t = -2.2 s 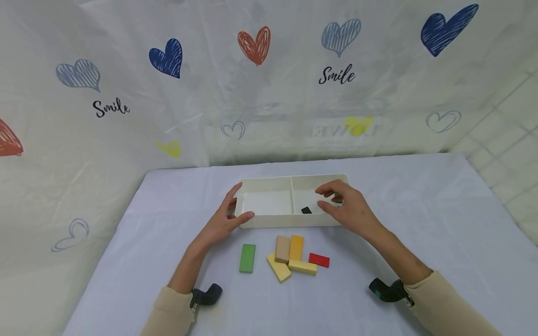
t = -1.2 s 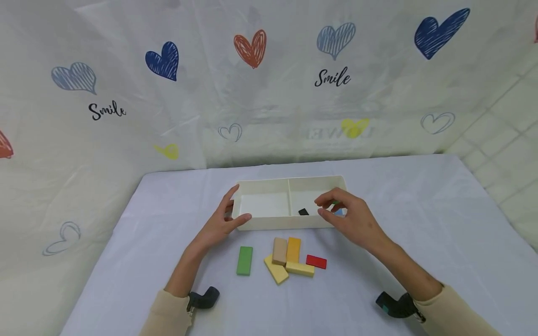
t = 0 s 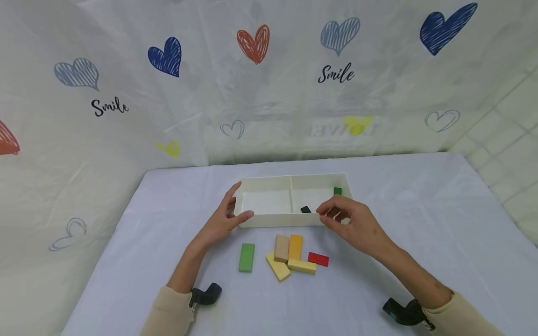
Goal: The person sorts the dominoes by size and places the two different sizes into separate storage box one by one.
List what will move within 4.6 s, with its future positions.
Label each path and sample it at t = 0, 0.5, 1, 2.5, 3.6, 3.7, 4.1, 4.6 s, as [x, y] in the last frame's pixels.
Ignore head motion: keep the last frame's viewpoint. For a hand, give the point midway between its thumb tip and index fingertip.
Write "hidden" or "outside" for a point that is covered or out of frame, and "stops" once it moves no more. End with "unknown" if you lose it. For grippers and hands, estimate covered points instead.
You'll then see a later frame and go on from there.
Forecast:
small red domino: [319, 259] [319, 259] [319, 259] [319, 259] [316, 257] [316, 255] [315, 251] [312, 243]
right hand: [327, 218] [325, 229] [325, 237] [326, 261] [325, 260] [325, 259] [325, 254] [323, 247]

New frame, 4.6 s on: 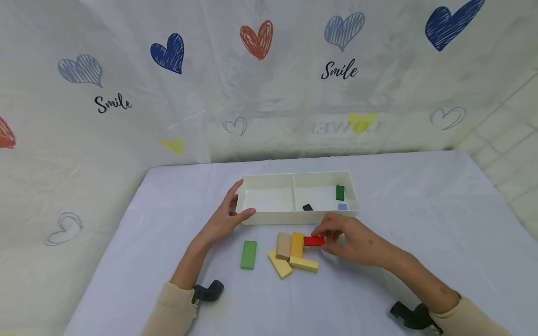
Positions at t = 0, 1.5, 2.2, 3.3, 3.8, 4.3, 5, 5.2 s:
small red domino: [314, 241] [320, 205] [323, 196] [326, 191] [325, 191] [323, 205] stops
right hand: [325, 245] [331, 209] [335, 200] [337, 194] [337, 193] [340, 194] [336, 200] [334, 201]

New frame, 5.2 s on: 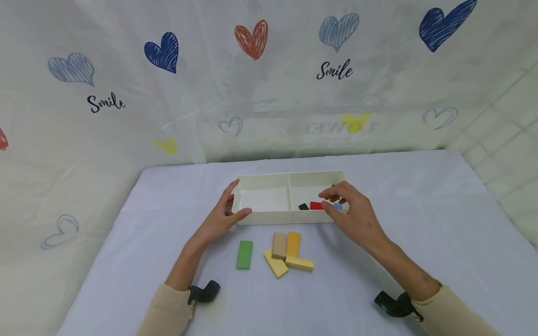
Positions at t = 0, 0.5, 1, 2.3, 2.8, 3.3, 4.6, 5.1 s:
right hand: [329, 201] [323, 208] [317, 223] [310, 248] [308, 256] [308, 266] [308, 257] [306, 252]

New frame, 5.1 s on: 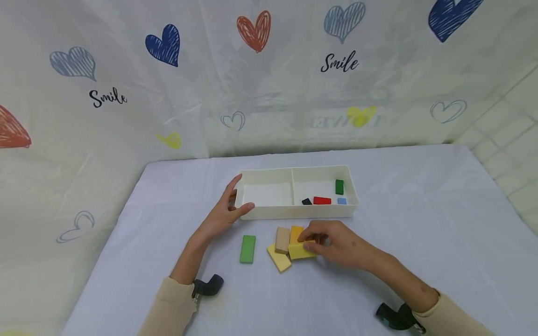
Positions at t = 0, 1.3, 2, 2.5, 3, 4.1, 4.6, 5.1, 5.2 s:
large yellow domino: [303, 250] [299, 238] [299, 228] [295, 223] [292, 217] [297, 198] [297, 192] [293, 193] [292, 194]
right hand: [309, 248] [308, 234] [308, 225] [305, 220] [302, 215] [310, 195] [311, 186] [304, 186] [302, 187]

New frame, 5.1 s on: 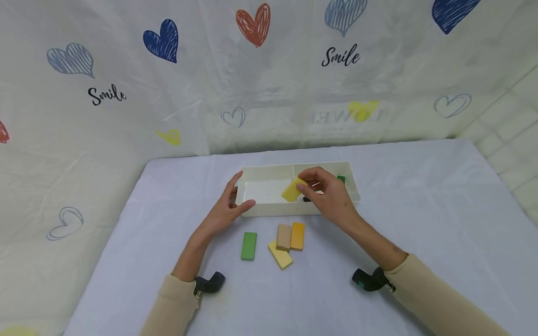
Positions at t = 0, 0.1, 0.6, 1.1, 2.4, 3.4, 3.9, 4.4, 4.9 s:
right hand: [305, 183] [304, 184] [295, 187] [293, 193] [296, 191] [301, 201] [298, 218] [299, 225] [297, 232]

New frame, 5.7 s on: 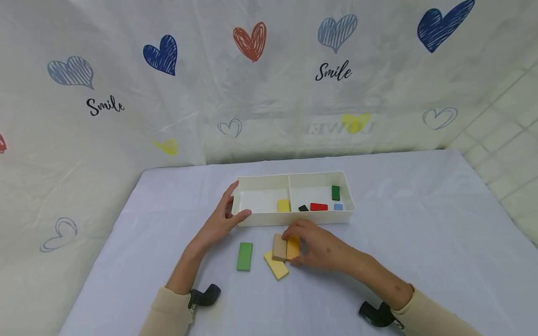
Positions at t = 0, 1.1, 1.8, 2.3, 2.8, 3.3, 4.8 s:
large orange domino: [293, 246] [293, 246] [289, 239] [288, 231] [285, 222] [286, 216] [285, 200]
right hand: [293, 254] [293, 252] [291, 244] [289, 235] [289, 226] [288, 220] [288, 201]

